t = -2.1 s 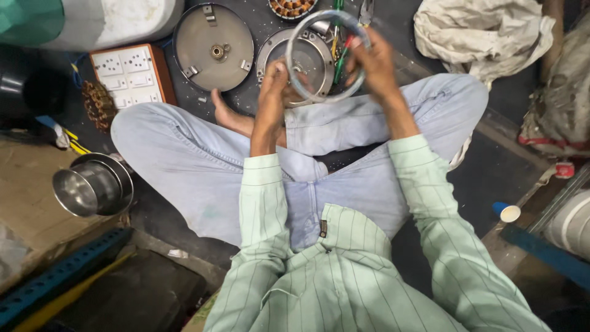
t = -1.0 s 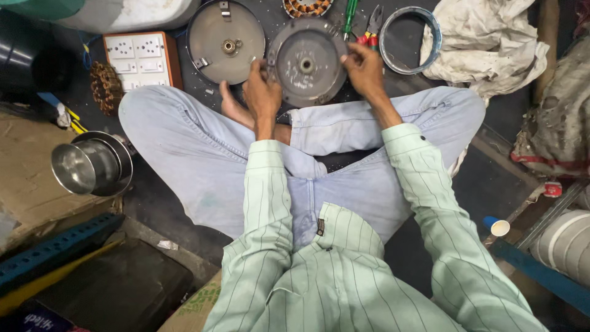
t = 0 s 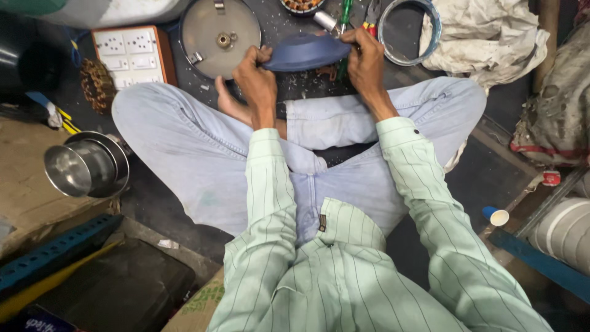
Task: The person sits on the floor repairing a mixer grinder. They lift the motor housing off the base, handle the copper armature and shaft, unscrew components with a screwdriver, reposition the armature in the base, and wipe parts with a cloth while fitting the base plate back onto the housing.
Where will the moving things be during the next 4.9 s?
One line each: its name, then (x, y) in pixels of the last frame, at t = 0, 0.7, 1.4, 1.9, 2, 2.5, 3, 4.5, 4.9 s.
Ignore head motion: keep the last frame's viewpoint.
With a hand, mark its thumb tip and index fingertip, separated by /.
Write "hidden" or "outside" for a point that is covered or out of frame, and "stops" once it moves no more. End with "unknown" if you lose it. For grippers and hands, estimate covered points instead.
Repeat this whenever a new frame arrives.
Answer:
round motor cover with flanged rim: (306, 53) (303, 56) (330, 62) (297, 41) (296, 40) (300, 37) (276, 30) (282, 33) (303, 30)
off-white cloth rag: (486, 39) (486, 39) (486, 39) (484, 7) (493, 8) (501, 106) (316, 97) (346, 82) (334, 88)
left hand: (259, 69)/(264, 60) (259, 66)/(261, 62) (304, 81)/(305, 63) (260, 60)/(271, 44) (258, 60)/(271, 41) (266, 53)/(283, 33) (248, 53)/(269, 42) (265, 56)/(286, 46) (267, 56)/(278, 43)
right hand: (354, 47)/(347, 39) (350, 49)/(343, 42) (365, 29)/(364, 21) (476, 53)/(486, 44) (517, 49)/(526, 34) (503, 84)/(506, 34) (282, 98)/(284, 70) (304, 54)/(309, 42) (283, 100)/(286, 82)

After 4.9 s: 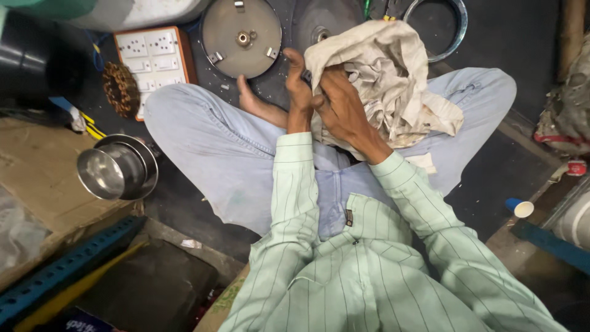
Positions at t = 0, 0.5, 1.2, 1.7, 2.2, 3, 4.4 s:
round motor cover with flanged rim: (323, 26) (282, 32) (281, 34) (315, 39) (338, 63) (330, 59) hidden
round motor cover with three brackets: (242, 36) (242, 36) (242, 36) (242, 36) (242, 36) (242, 34) (321, 58)
off-white cloth rag: (380, 83) (470, 57) (589, 45) (556, 47) stops
left hand: (286, 54)/(296, 40) (242, 64)/(255, 45) (240, 66)/(249, 53) (268, 53)/(286, 34) (304, 47)/(301, 49) (213, 36)/(188, 32) (281, 40)/(275, 29)
right hand: (311, 97)/(312, 79) (575, 25)/outside (502, 86)/(520, 87) (411, 15)/(414, 12) (372, 47)/(364, 49) (359, 58)/(366, 42) (345, 53)/(346, 43)

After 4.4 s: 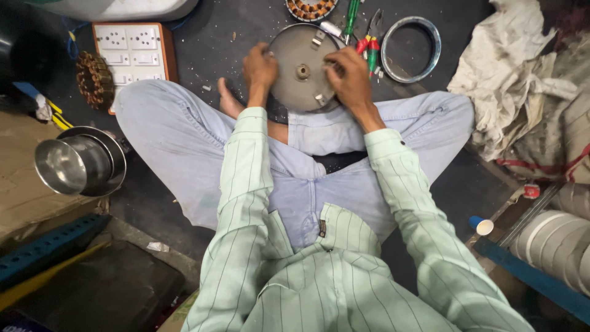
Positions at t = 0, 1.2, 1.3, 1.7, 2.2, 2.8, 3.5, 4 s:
blue metal ring: (411, 50) (411, 50) (411, 50) (412, 47) (426, 32) (318, 62) (318, 68) (328, 68)
round motor cover with three brackets: (303, 69) (248, 28) (248, 29) (248, 32) (252, 23) (312, 65) (323, 65) (344, 62)
left hand: (267, 48)/(263, 38) (228, 54)/(211, 50) (227, 53)/(209, 49) (207, 64)/(228, 43) (237, 53)/(221, 44) (282, 54)/(285, 57) (279, 54)/(287, 63) (289, 50)/(288, 44)
right hand: (328, 68)/(329, 58) (337, 72)/(344, 56) (366, 60)/(378, 43) (380, 63)/(389, 52) (405, 62)/(417, 55) (324, 101)/(315, 91) (357, 58)/(367, 44) (346, 70)/(352, 51)

